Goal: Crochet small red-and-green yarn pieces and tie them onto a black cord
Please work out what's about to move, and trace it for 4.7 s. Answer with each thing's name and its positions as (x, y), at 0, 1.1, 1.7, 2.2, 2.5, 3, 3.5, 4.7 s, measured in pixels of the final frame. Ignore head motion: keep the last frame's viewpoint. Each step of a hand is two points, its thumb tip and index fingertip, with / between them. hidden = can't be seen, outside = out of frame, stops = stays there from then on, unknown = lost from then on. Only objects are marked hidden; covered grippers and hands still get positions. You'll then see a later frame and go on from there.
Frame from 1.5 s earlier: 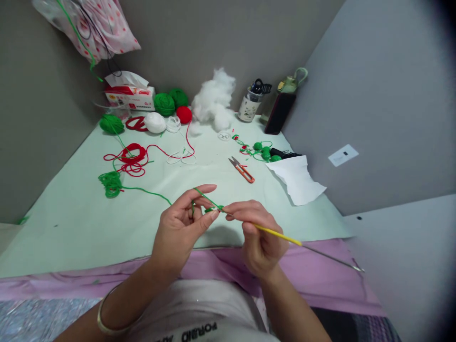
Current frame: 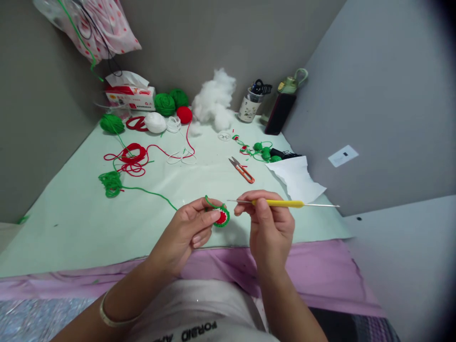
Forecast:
yellow-handled crochet hook: (279, 203) (275, 214) (275, 206) (282, 229) (269, 209) (261, 209) (273, 214) (260, 217)
left hand: (224, 211)/(223, 208) (226, 212)/(225, 209) (223, 212)/(219, 195) (220, 208)/(219, 190) (226, 211)/(225, 195) (223, 208)/(220, 188) (218, 209)/(214, 190) (224, 209)/(222, 196)
right hand: (259, 198)/(249, 198) (245, 208)/(234, 210) (252, 205)/(240, 209) (245, 216)/(235, 211) (243, 204)/(233, 203) (237, 205)/(228, 205) (245, 211)/(232, 210) (229, 209)/(223, 206)

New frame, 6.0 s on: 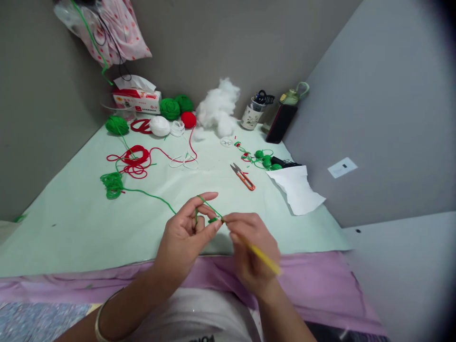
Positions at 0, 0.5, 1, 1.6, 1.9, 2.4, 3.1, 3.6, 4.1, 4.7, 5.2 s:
yellow-handled crochet hook: (262, 256) (267, 220) (273, 218) (268, 208) (266, 238) (277, 223) (270, 218) (268, 209) (257, 262) (264, 235) (264, 218)
small red-and-green crochet piece: (217, 220) (226, 223) (221, 217) (224, 222) (218, 217) (218, 218) (223, 221) (226, 223) (219, 222) (225, 223) (224, 221)
left hand: (224, 219)/(216, 194) (226, 219)/(224, 197) (223, 214)/(224, 199) (223, 216)/(226, 203) (220, 216)/(222, 202) (220, 213)/(222, 196) (224, 215)/(224, 202) (225, 219)/(226, 205) (224, 221)/(221, 201) (227, 220)/(226, 201) (229, 220)/(228, 202)
right hand: (231, 233)/(221, 226) (244, 216)/(234, 217) (248, 214)/(240, 215) (250, 208)/(240, 211) (239, 228)/(229, 223) (247, 217)/(237, 215) (246, 215)/(238, 215) (253, 209)/(241, 213) (229, 236)/(220, 228) (232, 223)/(224, 217) (241, 212)/(233, 211)

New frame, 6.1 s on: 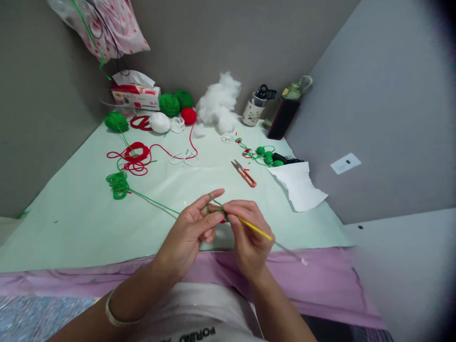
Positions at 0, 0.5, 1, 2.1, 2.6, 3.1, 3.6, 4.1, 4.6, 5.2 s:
yellow-handled crochet hook: (256, 230) (270, 207) (247, 249) (281, 225) (245, 251) (278, 215) (252, 244) (280, 215) (216, 181) (152, 89)
small red-and-green crochet piece: (224, 219) (217, 215) (219, 222) (217, 214) (219, 222) (216, 214) (222, 224) (217, 220) (196, 201) (137, 120)
orange thread snips: (244, 173) (244, 173) (244, 173) (244, 173) (244, 173) (244, 173) (244, 173) (244, 173) (244, 173) (225, 161)
loose bundle of green yarn: (118, 184) (118, 184) (120, 187) (132, 191) (131, 192) (136, 194) (137, 196) (153, 202) (148, 192) (152, 196)
left hand: (228, 211)/(225, 191) (221, 210)/(223, 195) (224, 208)/(227, 195) (222, 208)/(224, 195) (224, 207)/(225, 193) (221, 207)/(223, 193) (223, 207)/(227, 195) (224, 209)/(227, 197) (198, 184)/(192, 185) (117, 96)/(127, 85)
right hand: (230, 216)/(222, 208) (250, 204)/(242, 206) (229, 222)/(221, 212) (250, 214)/(242, 210) (231, 221)/(223, 210) (248, 210)/(241, 208) (234, 220)/(225, 211) (256, 209)/(246, 206) (233, 192)/(230, 179) (232, 160)/(224, 163)

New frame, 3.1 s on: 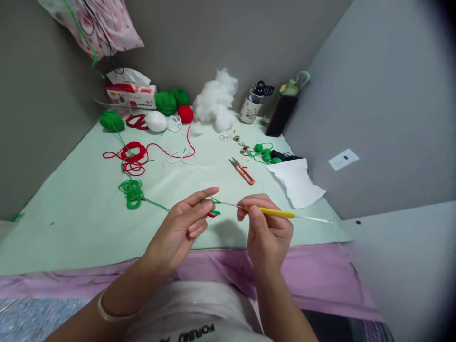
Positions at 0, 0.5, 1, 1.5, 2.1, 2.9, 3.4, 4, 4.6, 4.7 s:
yellow-handled crochet hook: (275, 212) (250, 242) (277, 212) (213, 180) (144, 85) (229, 196) (255, 206) (262, 184) (270, 224) (269, 231)
small red-and-green crochet piece: (213, 213) (220, 222) (214, 218) (193, 199) (130, 118) (201, 204) (222, 220) (218, 217) (215, 210) (216, 210)
orange thread snips: (242, 171) (242, 171) (242, 171) (242, 171) (222, 159) (212, 182) stops
loose bundle of green yarn: (132, 194) (133, 196) (150, 201) (144, 192) (149, 196) (148, 192) (151, 197) stops
left hand: (218, 205)/(220, 191) (220, 205)/(225, 193) (222, 207)/(225, 195) (194, 182)/(188, 183) (108, 93)/(117, 82) (200, 183)/(197, 186) (221, 213)/(223, 207) (216, 208)/(222, 200) (212, 202)/(216, 197) (214, 204)/(217, 199)
right hand: (246, 207)/(238, 205) (231, 217)/(222, 209) (254, 206)/(243, 204) (230, 190)/(227, 177) (229, 158)/(222, 161) (218, 198)/(212, 171) (232, 199)/(224, 195) (261, 174)/(255, 182) (247, 216)/(236, 216) (241, 220)/(231, 217)

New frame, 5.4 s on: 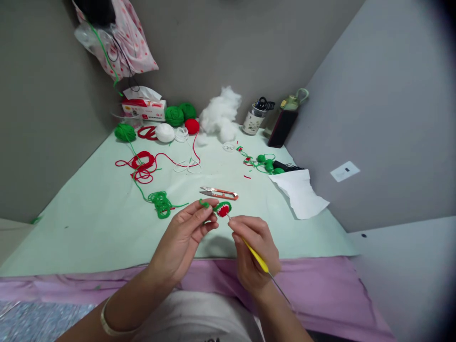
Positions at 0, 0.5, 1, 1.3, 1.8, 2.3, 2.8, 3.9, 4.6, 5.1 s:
yellow-handled crochet hook: (257, 256) (265, 232) (255, 224) (252, 216) (268, 216) (269, 228) (274, 228) (263, 225) (266, 227) (264, 245)
small red-and-green crochet piece: (223, 209) (224, 219) (226, 226) (226, 225) (226, 231) (227, 224) (228, 227) (234, 220) (236, 230) (234, 232)
left hand: (215, 206)/(217, 202) (222, 216)/(221, 213) (231, 227)/(226, 196) (229, 226)/(223, 194) (228, 225)/(232, 211) (230, 230)/(225, 196) (239, 233)/(226, 195) (223, 218)/(221, 225) (237, 226)/(236, 219) (234, 221)/(232, 219)
right hand: (238, 234)/(231, 225) (243, 224)/(236, 220) (240, 223)/(229, 222) (243, 215)/(233, 217) (260, 214)/(246, 217) (249, 223)/(235, 221) (256, 224)/(241, 227) (237, 216)/(239, 215) (238, 219)/(240, 218) (236, 233)/(234, 224)

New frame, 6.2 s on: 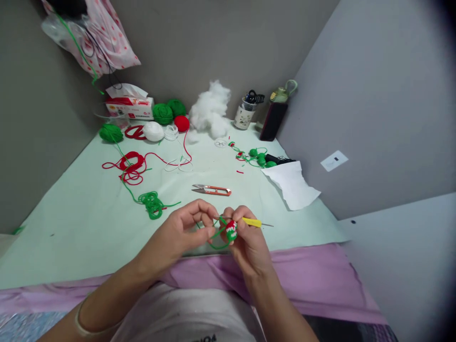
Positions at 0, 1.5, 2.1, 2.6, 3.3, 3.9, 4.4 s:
yellow-handled crochet hook: (249, 221) (251, 221) (241, 228) (244, 232) (241, 234) (259, 237) (253, 240)
small red-and-green crochet piece: (230, 230) (220, 220) (210, 222) (216, 220) (211, 223) (223, 226) (218, 226)
left hand: (217, 226)/(217, 220) (216, 227)/(215, 224) (209, 223)/(216, 222) (214, 225)/(212, 216) (213, 219)/(205, 218) (172, 178)/(210, 193) (222, 233)/(226, 217)
right hand: (236, 221)/(233, 223) (225, 213)/(225, 212) (215, 219)/(214, 222) (219, 219)/(215, 219) (216, 226)/(213, 220) (229, 226)/(234, 228) (223, 231)/(225, 233)

